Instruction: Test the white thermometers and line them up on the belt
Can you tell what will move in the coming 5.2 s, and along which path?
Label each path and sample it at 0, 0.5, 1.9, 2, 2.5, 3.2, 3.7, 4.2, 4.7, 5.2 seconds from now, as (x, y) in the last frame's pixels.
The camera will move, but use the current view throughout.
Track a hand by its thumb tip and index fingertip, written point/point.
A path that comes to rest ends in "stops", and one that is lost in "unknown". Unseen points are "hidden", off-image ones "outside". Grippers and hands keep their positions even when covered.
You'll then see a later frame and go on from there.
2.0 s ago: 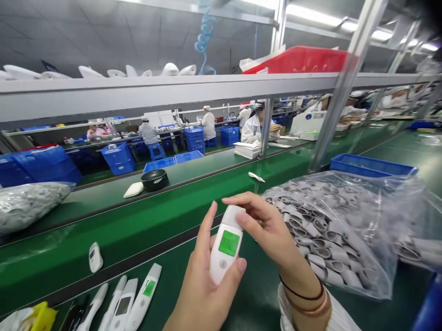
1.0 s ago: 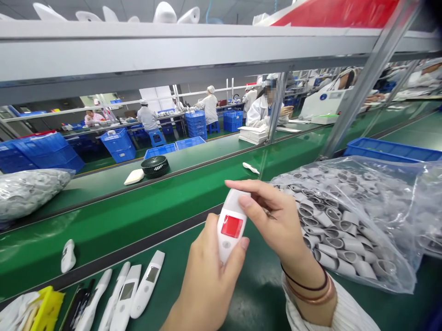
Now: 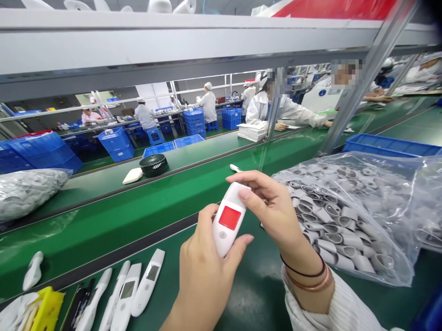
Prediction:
white digital thermometer: (229, 221) (212, 213) (201, 214) (199, 215) (206, 218) (214, 206) (196, 216) (209, 201) (188, 200) (188, 200)
white digital thermometer: (235, 168) (235, 168) (235, 168) (235, 168) (235, 168) (235, 168) (235, 168) (235, 168) (201, 176) (180, 181)
white probe cap: (238, 192) (214, 184) (205, 187) (203, 187) (208, 189) (217, 192) (196, 185) (218, 186) (196, 192) (196, 192)
thin metal pry tool: hidden (252, 195) (208, 216) (212, 212) (220, 214) (234, 215) (250, 221) (257, 223) (250, 224) (263, 211)
left hand: (240, 227)/(221, 211) (215, 212)/(217, 208) (198, 201)/(203, 189) (197, 201)/(206, 192) (208, 224)/(200, 183) (216, 233)/(203, 184) (197, 224)/(181, 178) (208, 210)/(201, 186) (179, 192)/(171, 190) (176, 182)/(171, 181)
right hand: (234, 186)/(226, 183) (249, 177)/(232, 182) (205, 212)/(214, 226) (205, 213)/(208, 218) (223, 213)/(220, 219) (200, 219)/(210, 210) (258, 224)/(259, 219) (259, 221)/(260, 217) (258, 223)/(253, 217) (257, 217)/(247, 215)

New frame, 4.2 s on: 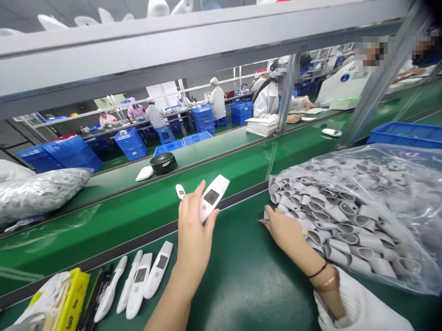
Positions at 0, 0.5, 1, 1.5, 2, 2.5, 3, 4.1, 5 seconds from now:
white digital thermometer: (212, 198) (193, 197) stops
white digital thermometer: (180, 191) (180, 184) (179, 179) (204, 206) (200, 210) (227, 218) (228, 221) (233, 220) (230, 216)
white probe cap: (221, 183) (200, 189) stops
white probe cap: hidden hidden (253, 213) (260, 173) (246, 177) (251, 172) (237, 186) (241, 193) (236, 193)
thin metal pry tool: (263, 221) (256, 221) (268, 208) (296, 176) (282, 187) (285, 181) hidden hidden hidden
left hand: (211, 206)/(204, 183) (186, 189)/(179, 187) (182, 180)/(178, 178) (204, 214)/(197, 206) (195, 193)/(205, 183) (233, 219)/(221, 183) (245, 226)/(220, 180) (251, 229)/(239, 226) (243, 222)/(229, 231)
right hand: (266, 219)/(267, 215) (264, 220)/(259, 214) (263, 214)/(253, 212) (263, 169)/(245, 167) (248, 170)/(247, 170) (251, 166)/(251, 167) (238, 180)/(229, 176) (237, 184)/(228, 185) (233, 185)/(225, 185)

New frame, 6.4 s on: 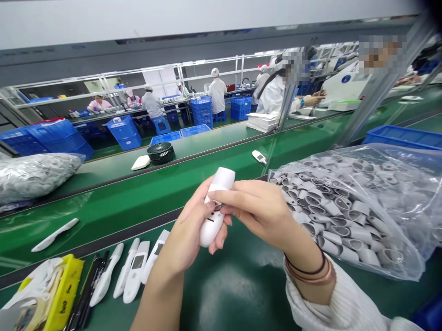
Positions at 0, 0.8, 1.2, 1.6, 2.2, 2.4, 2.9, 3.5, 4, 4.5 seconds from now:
white digital thermometer: (215, 210) (218, 190) (214, 187) (240, 198) (232, 210) (238, 203) (189, 188) (168, 196) stops
white digital thermometer: (259, 157) (259, 157) (259, 157) (259, 157) (259, 157) (259, 157) (259, 157) (241, 162) (252, 189) (253, 214)
white probe cap: (224, 179) (217, 172) (215, 176) (242, 188) (232, 185) (242, 186) (193, 183) (172, 188) stops
white probe cap: hidden hidden hidden hidden hidden hidden (273, 199) (277, 200) (286, 192) (267, 185)
thin metal pry tool: (222, 207) (240, 239) hidden hidden hidden hidden hidden hidden hidden (312, 189)
left hand: (217, 198)/(224, 176) (218, 205)/(203, 162) (224, 210)/(215, 164) (249, 220)/(240, 180) (244, 215)/(229, 178) (250, 213)/(241, 180) (201, 188)/(195, 183) (221, 175)/(217, 171) (246, 191)/(244, 186) (270, 226)/(243, 180)
right hand: (223, 198)/(215, 203) (218, 207)/(219, 209) (211, 203)/(222, 186) (240, 209)/(242, 199) (285, 198)/(283, 198) (280, 204)/(280, 204) (278, 202)/(271, 196) (281, 196)/(271, 196) (288, 180)/(274, 186) (265, 174)/(253, 170)

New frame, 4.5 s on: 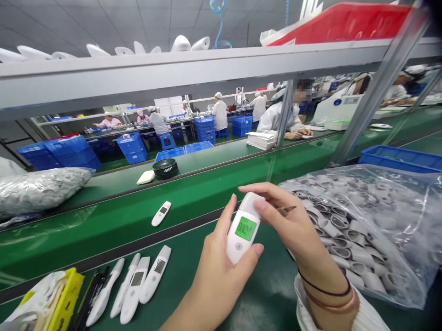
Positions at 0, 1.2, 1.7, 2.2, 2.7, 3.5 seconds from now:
white digital thermometer: (244, 230) (241, 224) (210, 210) (215, 211) (224, 223) (237, 213)
white probe cap: (253, 204) (247, 202) (207, 187) (217, 192) (233, 200) (231, 198)
thin metal pry tool: (287, 209) hidden (234, 216) (225, 216) (232, 223) hidden
left hand: (259, 242)/(237, 198) (251, 233)/(239, 242) (209, 202)/(218, 204) (214, 205)/(217, 195) (229, 226)/(236, 210) (228, 229)/(218, 193)
right hand: (251, 195)/(243, 191) (246, 195)/(234, 189) (234, 210)/(238, 223) (227, 211)/(236, 227) (235, 214)/(226, 220) (220, 226)/(227, 210)

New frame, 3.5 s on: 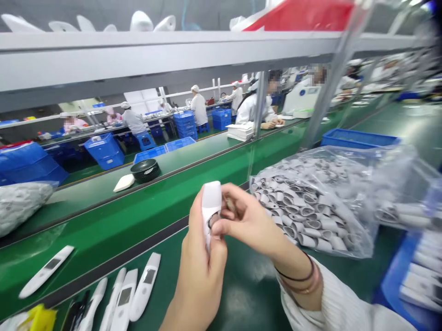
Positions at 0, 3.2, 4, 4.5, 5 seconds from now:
white digital thermometer: (211, 214) (137, 292) stops
white digital thermometer: hidden (330, 258) (358, 299) (353, 289) (350, 280)
white probe cap: (212, 193) (213, 220) stops
white probe cap: hidden hidden (395, 263) (379, 255) (370, 245)
left hand: (213, 225)/(200, 190) (348, 256)/(321, 236) (401, 325)/(317, 228) (376, 306)/(337, 257) (357, 291)/(333, 297)
right hand: (203, 224)/(210, 206) (320, 229)/(303, 225) (393, 246)/(367, 233) (391, 250)/(369, 234) (381, 239)/(353, 224)

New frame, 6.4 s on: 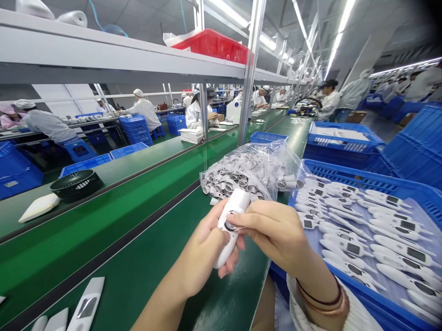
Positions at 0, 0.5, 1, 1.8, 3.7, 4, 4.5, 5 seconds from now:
white digital thermometer: (230, 228) (229, 216) (239, 208) (230, 201) (115, 232) stops
white digital thermometer: hidden hidden hidden hidden (275, 214) (247, 229) (242, 224) (239, 218)
white probe cap: (239, 200) (233, 194) (241, 196) (231, 188) (126, 219) stops
white probe cap: hidden hidden hidden hidden hidden (268, 196) (251, 197) (247, 196)
thin metal pry tool: (242, 230) (251, 253) hidden hidden hidden (303, 201) (287, 215) (283, 210)
left hand: (232, 225)/(241, 200) (232, 225)/(224, 188) (235, 229)/(231, 189) (228, 214)/(221, 184) (294, 215)/(275, 201) (266, 234)/(238, 193) (257, 235)/(236, 191) (244, 226)/(234, 234)
right hand: (240, 222)/(225, 225) (237, 233)/(227, 234) (233, 205)/(233, 198) (237, 216)/(238, 212) unknown

